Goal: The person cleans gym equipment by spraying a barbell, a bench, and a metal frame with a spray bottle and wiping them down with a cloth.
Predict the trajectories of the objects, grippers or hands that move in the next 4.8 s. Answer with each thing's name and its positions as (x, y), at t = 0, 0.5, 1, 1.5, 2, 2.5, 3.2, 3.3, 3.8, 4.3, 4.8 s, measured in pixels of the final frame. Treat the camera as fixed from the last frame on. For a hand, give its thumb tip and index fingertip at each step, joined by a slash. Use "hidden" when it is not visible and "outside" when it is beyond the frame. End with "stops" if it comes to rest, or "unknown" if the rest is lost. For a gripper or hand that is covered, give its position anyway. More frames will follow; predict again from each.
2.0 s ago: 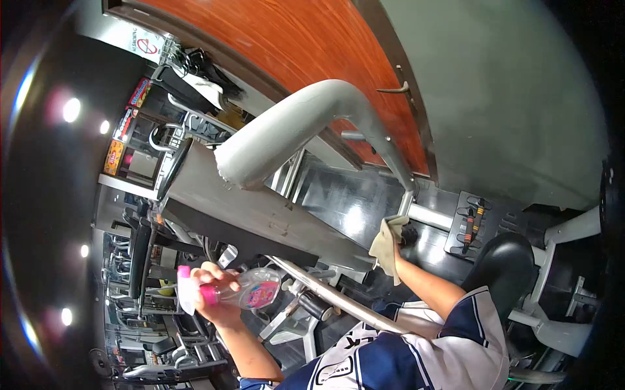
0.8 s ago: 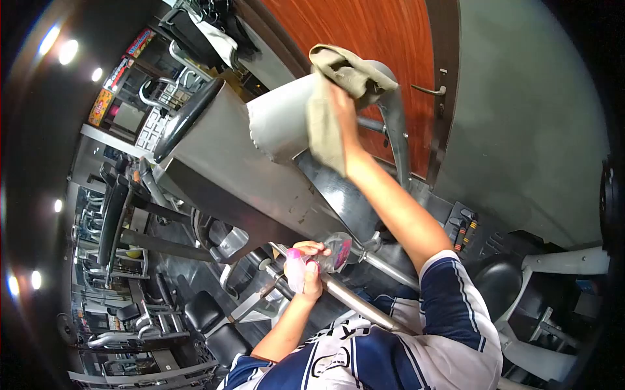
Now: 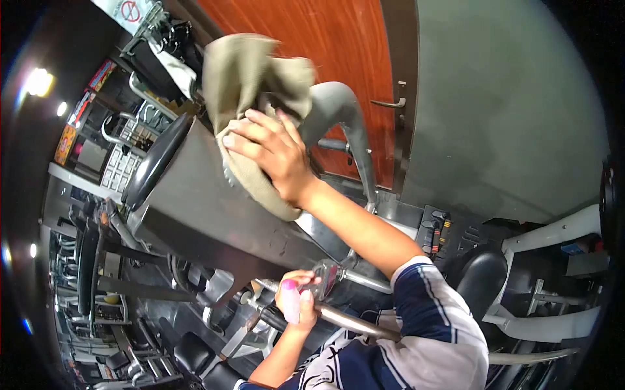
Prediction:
clear spray bottle with pink nozzle: (309, 288) (310, 283) (315, 284) (320, 284) (319, 283) (315, 287) (319, 296) (319, 294) (314, 292) (309, 290) (255, 351)
beige cleaning cloth: (256, 102) (365, 133) (358, 123) (311, 83) (345, 105) (243, 188) (349, 161) (351, 142) (284, 205) (292, 196) (317, 214)
left hand: (308, 291)/(307, 277) (314, 293)/(307, 279) (317, 293)/(308, 280) (328, 288)/(318, 276) (328, 285)/(321, 271) (326, 285)/(320, 274) (336, 290)/(326, 278) (334, 290)/(325, 277) (320, 289)/(316, 276) (310, 279)/(310, 267) (251, 351)/(263, 331)
right hand: (256, 151)/(240, 131) (359, 122)/(364, 113) (361, 113)/(360, 107) (291, 126)/(294, 100) (332, 77)/(328, 79) (232, 159)/(214, 131) (363, 138)/(355, 136) (364, 126)/(353, 126) (290, 206)/(282, 194) (302, 214)/(299, 198) (322, 242)/(303, 179)

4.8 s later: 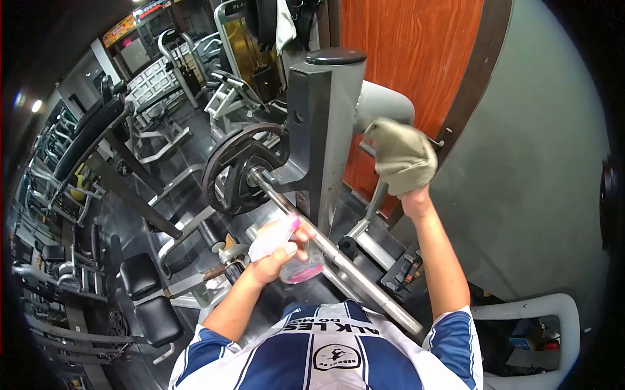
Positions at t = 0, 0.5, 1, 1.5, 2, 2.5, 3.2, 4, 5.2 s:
clear spray bottle with pink nozzle: (288, 252) (234, 268) (238, 254) (237, 316) (229, 350) (264, 388) (279, 284) (280, 275) (259, 315)
beige cleaning cloth: (400, 156) (318, 136) (335, 274) (274, 331) (261, 358) (296, 352) (253, 352) (255, 346) (318, 255)
left hand: (291, 245)/(303, 236) (235, 257)/(245, 252) (245, 253)/(256, 252) (244, 318)/(262, 303) (240, 355)/(242, 348) outside/(273, 385) (289, 289)/(287, 283) (292, 272)/(290, 271) (266, 319)/(266, 319)
right hand: (408, 165)/(392, 136) (308, 151)/(332, 117) (355, 276)/(358, 262) (273, 340)/(283, 324) (263, 369)/(275, 355) (303, 358)/(298, 343) (266, 339)/(254, 340) (261, 336)/(254, 338) (321, 251)/(330, 250)

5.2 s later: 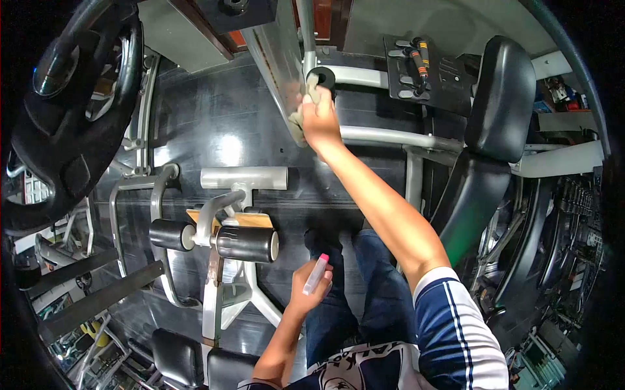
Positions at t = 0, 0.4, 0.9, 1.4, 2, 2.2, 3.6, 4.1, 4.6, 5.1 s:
clear spray bottle with pink nozzle: (315, 276) (317, 267) (322, 261) (313, 245) (318, 253) (309, 248) outside outside outside outside
beige cleaning cloth: (306, 105) (301, 30) (322, 120) (308, 113) (322, 119) (317, 137) (407, 369) (461, 372) (400, 364) outside
left hand: (329, 271)/(328, 269) (331, 262)/(330, 259) (335, 255)/(334, 253) (327, 238)/(325, 237) (329, 249)/(327, 245) (319, 243)/(316, 240) outside/(389, 379) outside/(435, 377) outside outside
right hand: (305, 94)/(314, 85) (303, 20)/(312, 4) (323, 110)/(325, 102) (318, 103)/(323, 86) (325, 114)/(324, 109) (320, 131)/(315, 128) (418, 363)/(408, 307) (509, 346)/(468, 308) (491, 280)/(464, 271) (402, 336)/(387, 333)

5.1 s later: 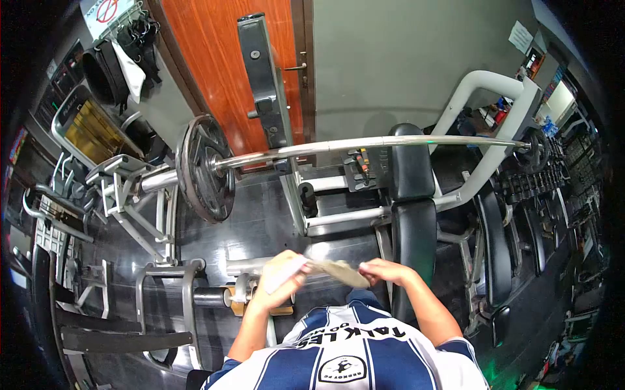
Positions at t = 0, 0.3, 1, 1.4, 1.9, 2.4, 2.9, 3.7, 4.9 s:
clear spray bottle with pink nozzle: (286, 275) (348, 283) (305, 286) (302, 268) (325, 275) (282, 250) (289, 231) (261, 236) (303, 217)
beige cleaning cloth: (339, 271) (337, 266) (333, 255) (376, 247) (367, 88) (299, 137) (299, 152) (365, 138) (372, 138)
left hand: (303, 275)/(308, 265) (353, 289)/(362, 271) (314, 284)/(315, 270) (314, 262)/(308, 255) (336, 267)/(328, 261) (292, 244)/(288, 237) (298, 230)/(297, 225) (271, 233)/(269, 230) (316, 213)/(311, 211)
right hand: (358, 266)/(356, 277) (333, 288)/(326, 281) (347, 268)/(324, 254) (368, 256)/(374, 255) (362, 123)/(357, 123) (290, 148)/(300, 141) (287, 156)/(299, 150) (374, 139)/(376, 131) (378, 132)/(382, 130)

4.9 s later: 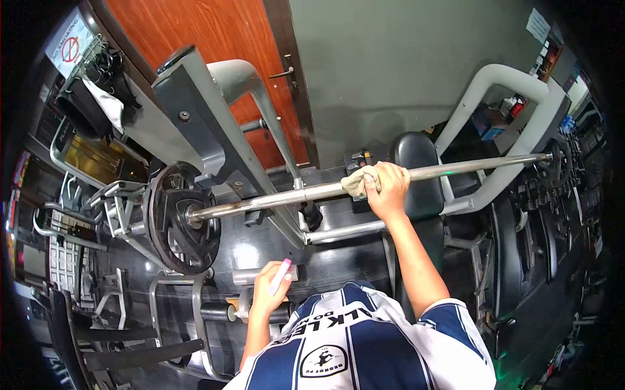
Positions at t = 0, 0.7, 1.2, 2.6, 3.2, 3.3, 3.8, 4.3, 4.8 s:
clear spray bottle with pink nozzle: (279, 277) (328, 266) (289, 283) (240, 293) (240, 299) (240, 299) (243, 298) (293, 303) (308, 318)
beige cleaning cloth: (359, 181) (384, 239) (376, 216) (272, 190) (305, 192) (299, 195) (311, 267) (295, 289) (324, 310)
left hand: (292, 274)/(289, 267) (339, 262)/(337, 258) (301, 280)/(301, 278) (249, 294)/(251, 290) (248, 298)/(251, 294) (248, 298)/(251, 294) (250, 293)/(256, 290) (298, 307)/(304, 300) (316, 304)/(315, 299)
right hand: (366, 173)/(373, 169) (405, 211)/(384, 216) (406, 193)/(385, 188) (261, 206)/(269, 185) (261, 188)/(278, 188) (265, 199)/(274, 191) (319, 261)/(320, 258) (304, 294)/(304, 289) (339, 320)/(342, 301)

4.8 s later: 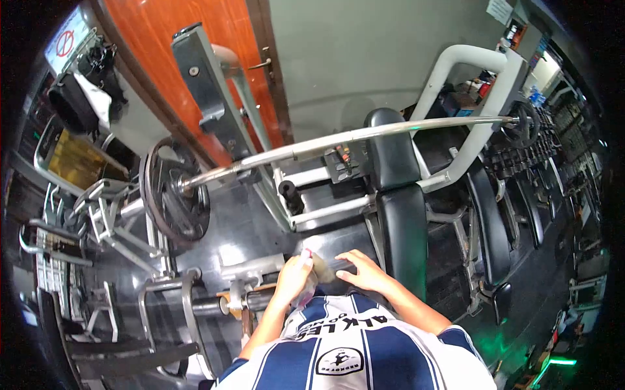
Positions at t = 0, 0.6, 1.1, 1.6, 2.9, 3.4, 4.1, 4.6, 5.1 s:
clear spray bottle with pink nozzle: (306, 278) (355, 286) (390, 280) (386, 280) (374, 288) (381, 278) (373, 280) (344, 284) (356, 274)
beige cleaning cloth: (320, 268) (334, 273) (339, 256) (342, 286) (275, 251) (327, 278) (335, 279) (311, 302) (297, 285)
left hand: (312, 261)/(309, 258) (359, 297)/(344, 265) (338, 266)/(330, 245) (330, 261)/(318, 256) (291, 245)/(294, 240) (318, 279)/(319, 263) (304, 296)/(298, 292) (329, 294)/(328, 275) (312, 280)/(314, 264)
right hand: (338, 274)/(337, 257) (353, 299)/(351, 282) (382, 280)/(382, 267) (376, 289)/(369, 278) (366, 298)/(359, 285) (368, 283)/(360, 270) (365, 286)/(360, 274) (323, 280)/(313, 266) (339, 277)/(342, 267)

